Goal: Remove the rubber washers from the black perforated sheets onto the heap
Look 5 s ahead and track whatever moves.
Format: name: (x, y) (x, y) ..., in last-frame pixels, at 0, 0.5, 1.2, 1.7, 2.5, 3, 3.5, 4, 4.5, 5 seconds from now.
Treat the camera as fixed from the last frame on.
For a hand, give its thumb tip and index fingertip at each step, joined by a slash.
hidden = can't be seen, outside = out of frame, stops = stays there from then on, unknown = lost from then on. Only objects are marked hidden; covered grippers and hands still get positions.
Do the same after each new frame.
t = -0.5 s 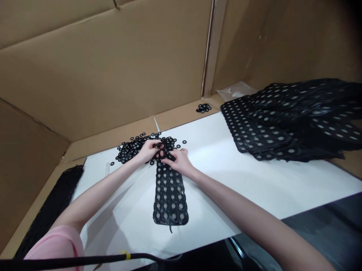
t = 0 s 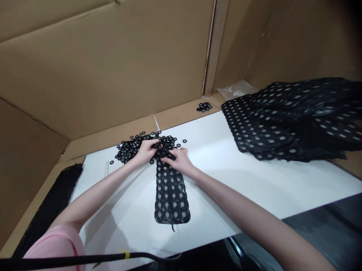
left hand: (159, 148)/(161, 150) (163, 157)/(162, 155) (163, 160)/(160, 159) (163, 160)/(160, 158) (163, 162)/(158, 160) (162, 161)/(159, 160) (163, 160)/(160, 159) (163, 162)/(158, 163) (150, 146)/(150, 146) (162, 160)/(163, 153)
right hand: (162, 157)/(171, 162) (161, 162)/(165, 154) (160, 163)/(163, 155) (161, 162)/(164, 154) (161, 163)/(163, 156) (162, 163)/(165, 158) (161, 163)/(165, 159) (161, 163)/(165, 159) (162, 160)/(166, 157) (164, 159)/(164, 154)

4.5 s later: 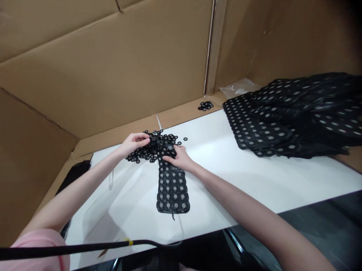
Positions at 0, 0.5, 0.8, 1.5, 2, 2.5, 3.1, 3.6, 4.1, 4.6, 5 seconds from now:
left hand: (152, 142)/(152, 143) (162, 156)/(164, 149) (164, 151)/(166, 150) (163, 152)/(168, 148) (170, 146)/(174, 143) (157, 128)/(163, 133) (167, 153)/(169, 143) (167, 157)/(170, 150) (170, 157)/(172, 147) (176, 158)/(175, 153) (172, 153)/(173, 157)
right hand: (163, 157)/(167, 153) (165, 155)/(165, 151) (166, 158)/(164, 154) (166, 155)/(164, 150) (167, 155)/(165, 153) (167, 156)/(164, 158) (168, 149)/(169, 149) (168, 154)/(171, 153) (170, 154)/(176, 156) (176, 155)/(177, 152) (176, 156)/(180, 158)

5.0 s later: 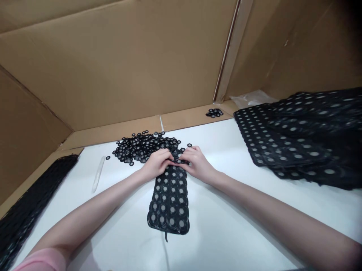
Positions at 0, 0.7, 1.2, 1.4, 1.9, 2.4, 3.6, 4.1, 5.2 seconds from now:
black perforated rubber strip: (170, 196) (170, 196) (169, 196) (168, 195) (169, 195) (176, 192) (173, 191) (173, 192) (172, 186)
left hand: (172, 159)/(172, 164) (178, 164)/(179, 160) (172, 158)/(174, 159) (168, 153)/(169, 156) (149, 140)/(152, 137) (172, 163)/(175, 155) (175, 165)/(175, 164) (175, 165)/(175, 163) (167, 152)/(167, 156)
right hand: (175, 163)/(181, 166) (176, 163)/(181, 164) (173, 166)/(181, 169) (171, 164)/(178, 170) (178, 159)/(188, 167) (176, 162)/(181, 155) (174, 165)/(178, 165) (173, 166)/(178, 166) (173, 163)/(183, 156)

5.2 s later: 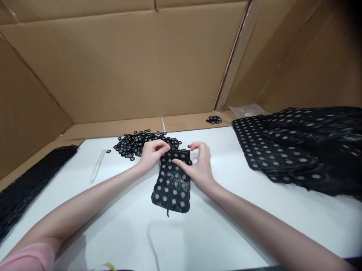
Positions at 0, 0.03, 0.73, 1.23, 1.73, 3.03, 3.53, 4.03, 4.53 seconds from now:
left hand: (170, 148)/(169, 152) (169, 147)/(169, 151) (164, 146)/(164, 148) (153, 136)/(154, 136) (180, 158)/(183, 154) (173, 156)/(177, 158) (173, 157)/(175, 160) (174, 150)/(173, 152) (155, 136)/(158, 135)
right hand: (175, 159)/(186, 153) (176, 159)/(187, 156) (173, 167)/(183, 177) (176, 161)/(179, 171) (177, 160)/(176, 166) (172, 161)/(178, 168) (172, 162)/(176, 168) (171, 162)/(179, 172) (177, 157)/(180, 164)

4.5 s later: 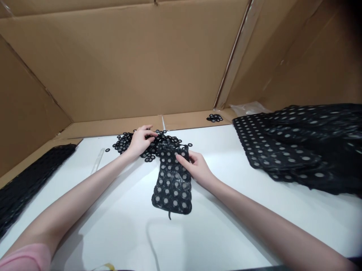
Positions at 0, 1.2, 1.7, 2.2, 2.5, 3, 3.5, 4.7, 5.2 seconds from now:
left hand: (155, 135)/(158, 134) (174, 157)/(172, 155) (169, 156)/(171, 158) (174, 155)/(170, 159) (175, 157)/(173, 157) (174, 154)/(171, 155) (158, 132)/(158, 132) (180, 157)/(181, 157) (181, 154)/(183, 153)

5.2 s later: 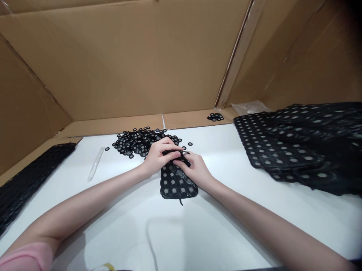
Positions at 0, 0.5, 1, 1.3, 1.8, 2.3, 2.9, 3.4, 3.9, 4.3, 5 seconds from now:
black perforated rubber strip: (178, 177) (178, 173) (179, 173) (181, 166) (178, 170) (179, 173) (177, 171) (177, 171) (178, 176) (180, 174) (180, 172)
left hand: (181, 153)/(183, 152) (170, 138)/(167, 138) (157, 131)/(158, 130) (173, 153)/(176, 140) (174, 156)/(176, 153) (177, 156)/(178, 153) (169, 145)/(167, 144) (164, 135)/(165, 126) (184, 159)/(186, 155) (183, 158)/(182, 156) (180, 149)/(178, 149)
right hand: (175, 160)/(182, 168) (174, 160)/(184, 168) (177, 157)/(182, 163) (181, 152)/(183, 156) (178, 157)/(178, 159) (179, 158)/(179, 159) (178, 159)/(180, 164) (177, 160)/(179, 162) (177, 163)/(179, 167) (178, 161)/(180, 167) (175, 161)/(190, 169)

